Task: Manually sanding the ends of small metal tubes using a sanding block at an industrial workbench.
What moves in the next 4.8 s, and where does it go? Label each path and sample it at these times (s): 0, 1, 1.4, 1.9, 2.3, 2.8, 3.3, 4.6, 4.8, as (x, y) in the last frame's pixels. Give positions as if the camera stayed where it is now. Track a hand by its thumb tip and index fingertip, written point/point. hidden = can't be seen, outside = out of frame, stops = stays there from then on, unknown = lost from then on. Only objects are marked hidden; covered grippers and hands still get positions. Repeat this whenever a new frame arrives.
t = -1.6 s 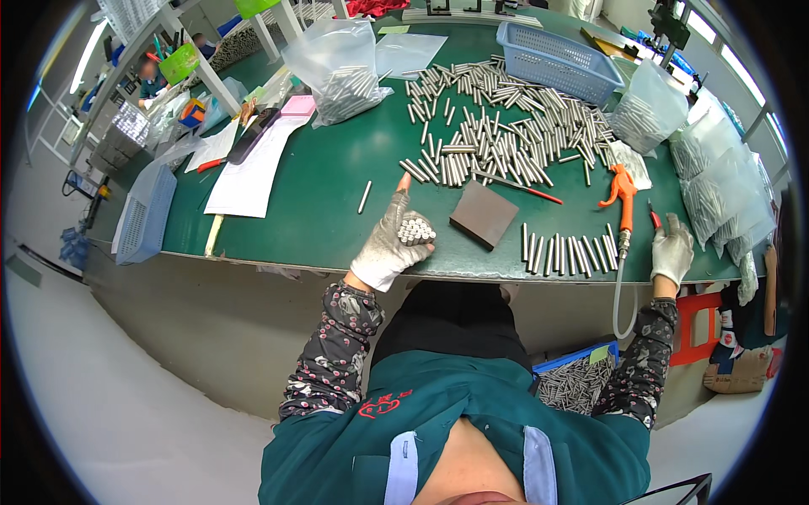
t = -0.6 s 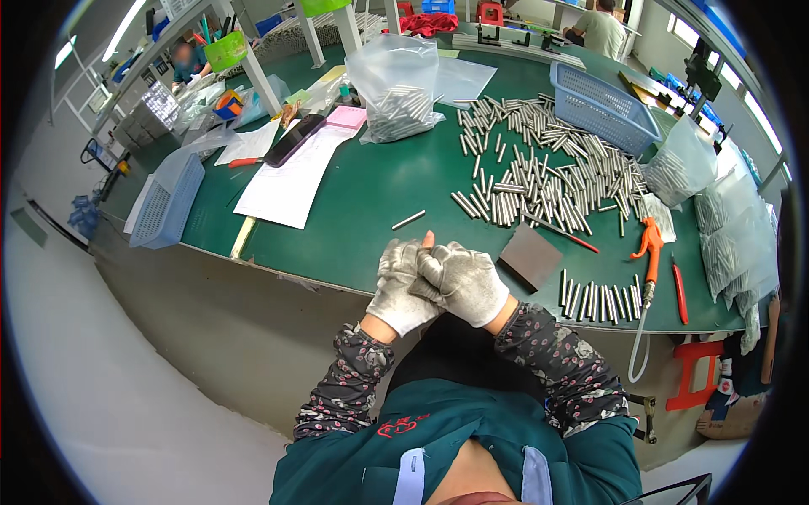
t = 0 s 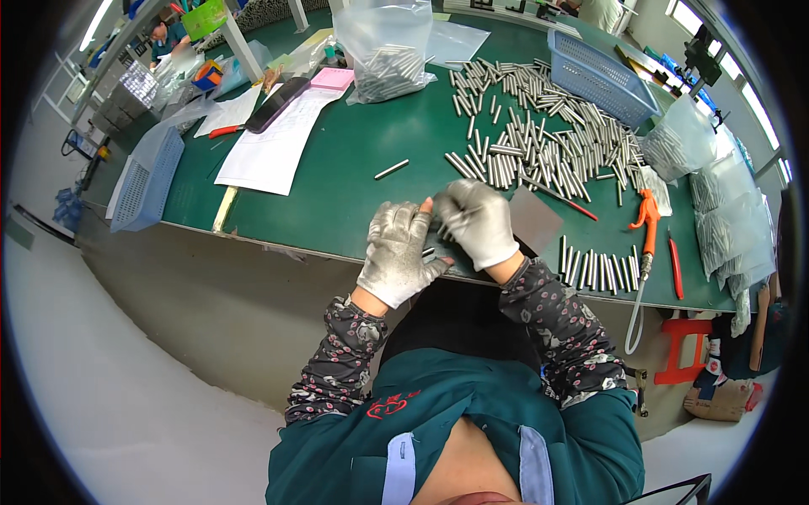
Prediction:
bunch of small metal tubes: (442, 235) (424, 228) (430, 226) (440, 217) (418, 78) outside hidden hidden hidden
left hand: (440, 258)/(423, 202) (423, 237)/(422, 216) (417, 236)/(413, 207) (406, 217)/(392, 189) (350, 180)/(339, 165) (370, 201)/(364, 186) (378, 207)/(370, 192) (338, 188)/(334, 172) (352, 184)/(348, 168)
right hand: (438, 197)/(446, 202) (427, 229)/(433, 212) (432, 223)/(438, 214) (434, 218)/(437, 207) (434, 101)/(438, 109) outside (390, 18)/(390, 17) (589, 180)/(594, 160) (632, 264)/(636, 250)

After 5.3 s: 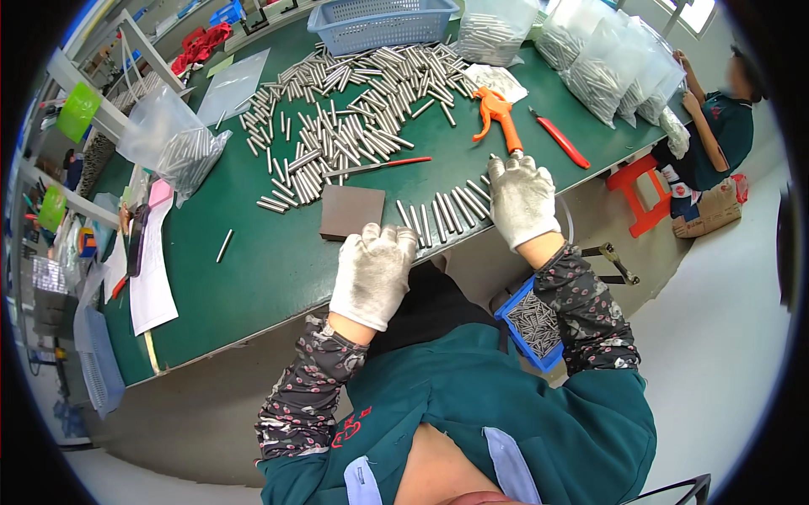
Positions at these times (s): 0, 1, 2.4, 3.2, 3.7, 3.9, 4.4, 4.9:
bunch of small metal tubes: (446, 212) (451, 190) (452, 158) hidden hidden hidden hidden hidden
brown sanding block: (351, 212) (351, 212) (351, 212) (351, 212) (350, 221) (347, 213) (344, 224) (526, 104)
single small metal tube: (225, 246) (225, 246) (225, 246) (225, 246) (225, 246) (225, 246) (241, 249) (274, 212)
left hand: (402, 257)/(404, 241) (362, 237)/(363, 208) (327, 245)/(319, 225) (309, 263)/(294, 255) (350, 235)/(301, 224) (371, 238)/(303, 206) (243, 255)/(224, 240) (280, 223)/(268, 204)
right hand: (500, 184)/(497, 164) (446, 213)/(456, 178) (462, 181)/(441, 153) (524, 30)/(526, 33) (563, 8)/(560, 10) (559, 38)/(554, 30) (366, 256)/(355, 200) (524, 128)/(535, 96)

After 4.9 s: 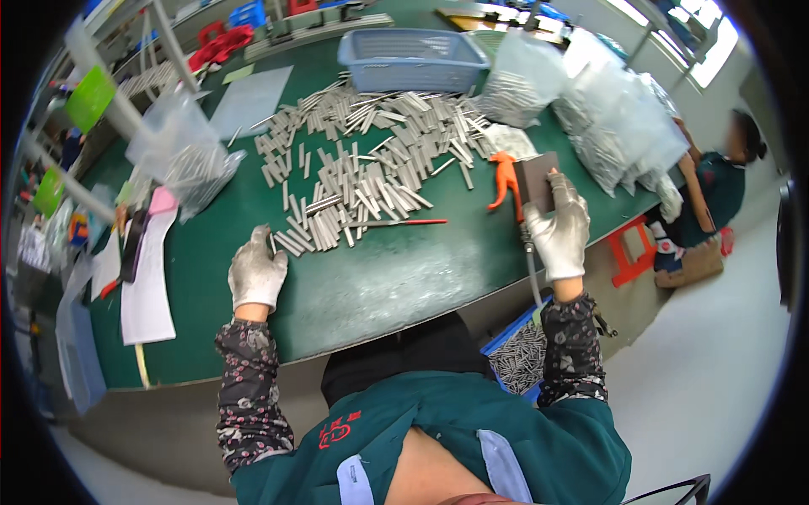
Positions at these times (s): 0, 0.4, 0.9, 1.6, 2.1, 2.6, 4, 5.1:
brown sanding block: (540, 182) (556, 186) (573, 191) stops
thin red-handled file: (398, 222) (398, 222) (412, 229) (466, 194) stops
loose batch of metal tubes: (344, 212) (344, 212) (344, 212) (359, 208) (362, 248) (368, 273) stops
left hand: (277, 254)/(266, 231) (288, 248)/(279, 226) (296, 250)/(286, 230) (357, 245)/(333, 195) (380, 293)/(368, 242) (400, 330)/(404, 279) (421, 317)/(432, 276) (424, 294)/(400, 251)
right hand: (533, 206)/(550, 175) (538, 190)/(550, 172) (444, 229)/(443, 226) (396, 222)/(396, 184) (398, 272)/(388, 244) (436, 308)/(437, 267) (462, 229)/(467, 227) (444, 250)/(441, 239)

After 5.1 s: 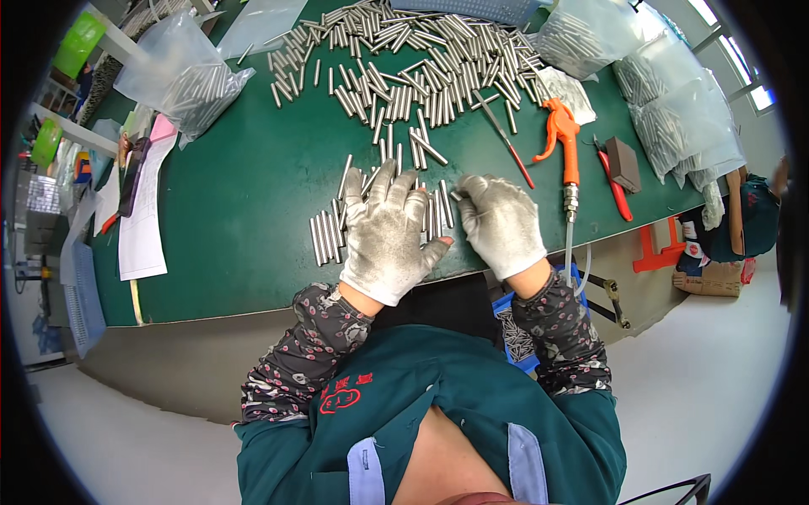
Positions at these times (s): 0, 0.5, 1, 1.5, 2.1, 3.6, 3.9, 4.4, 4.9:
loose batch of metal tubes: (382, 212) (385, 213) (384, 215) (385, 218) (395, 216) (420, 212) (424, 212) (422, 216) (371, 219)
left hand: (440, 247)/(419, 194) (416, 268)/(405, 216) (414, 253)/(417, 224) (438, 252)/(448, 230) (427, 227)/(435, 184) (438, 253)/(435, 176) (442, 245)/(437, 189) (467, 255)/(462, 203) (389, 276)/(366, 204)
right hand: (470, 201)/(468, 187) (429, 249)/(421, 188) (450, 235)/(440, 205) (471, 255)/(463, 216) (452, 264)/(453, 199) (508, 250)/(512, 191) (494, 242)/(497, 186) (490, 256)/(500, 191) (454, 254)/(450, 212)

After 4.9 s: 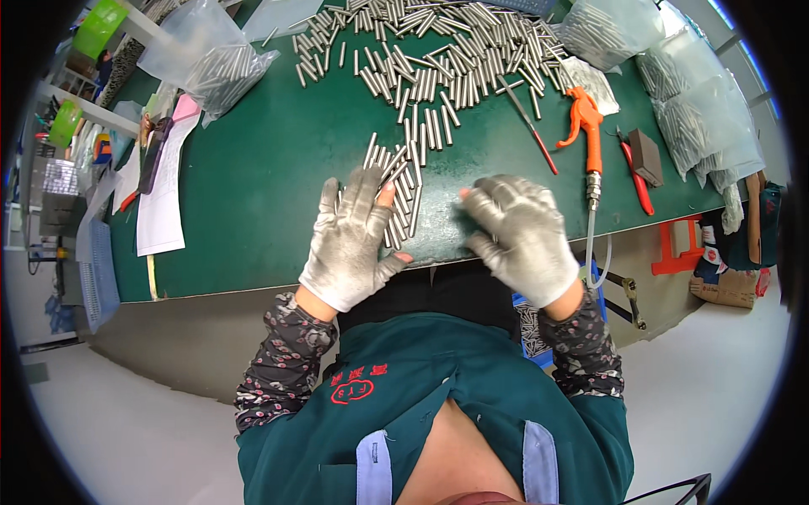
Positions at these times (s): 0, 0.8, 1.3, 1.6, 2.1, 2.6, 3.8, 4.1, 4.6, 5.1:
loose batch of metal tubes: (392, 199) (408, 200) (420, 197) (423, 191) (421, 197) (425, 198) (422, 203) (423, 206) (432, 207) (413, 211)
left hand: (408, 259)/(387, 184) (420, 256)/(408, 189) (429, 258)/(431, 194) (432, 249)/(430, 189) (429, 248)/(429, 189) (430, 245)/(430, 187) (428, 248)/(412, 173) (439, 243)/(402, 167) (426, 241)/(416, 187) (419, 249)/(396, 197)
right hand: (475, 237)/(472, 194) (472, 238)/(469, 218) (466, 193)/(461, 172) (470, 162)/(461, 139) (428, 157)/(436, 146) (453, 166)/(460, 165) (446, 197)/(449, 191) (446, 183)/(452, 180) (459, 189)/(448, 184) (453, 209)/(444, 196)

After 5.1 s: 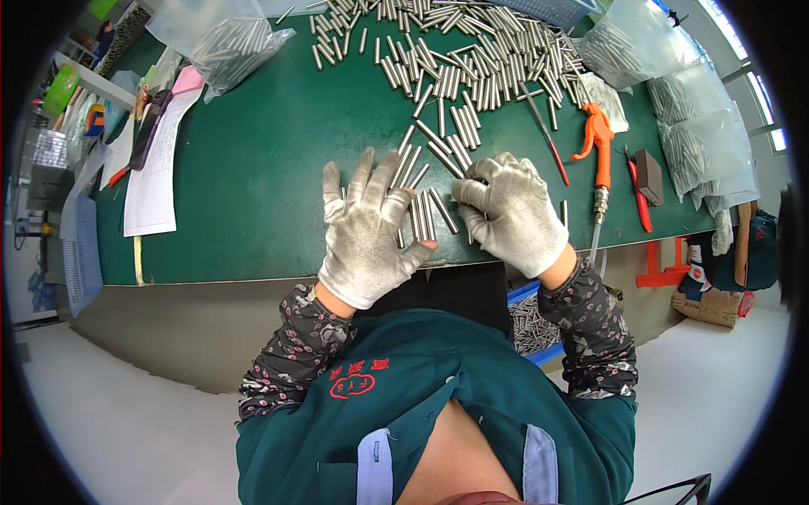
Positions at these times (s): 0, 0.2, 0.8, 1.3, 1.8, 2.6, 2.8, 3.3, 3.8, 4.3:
loose batch of metal tubes: (427, 210) (427, 212) (417, 210) (398, 208) (402, 217) (375, 202) (367, 201) (390, 224) (374, 220) (357, 212)
left hand: (429, 248)/(411, 193) (430, 250)/(414, 195) (423, 251)/(407, 196) (392, 238)/(375, 197) (398, 243)/(390, 202) (361, 210)/(365, 178) (365, 216)/(355, 169) (394, 243)/(388, 188) (365, 249)/(356, 202) (330, 222)/(334, 195)
right hand: (469, 211)/(460, 197) (451, 204)/(460, 201) (422, 214)/(449, 207) (436, 203)/(434, 190) (454, 242)/(444, 234) (414, 236)/(411, 224) (412, 258)/(401, 243) (430, 224)/(431, 206) (406, 231)/(400, 222) (390, 224)/(389, 216)

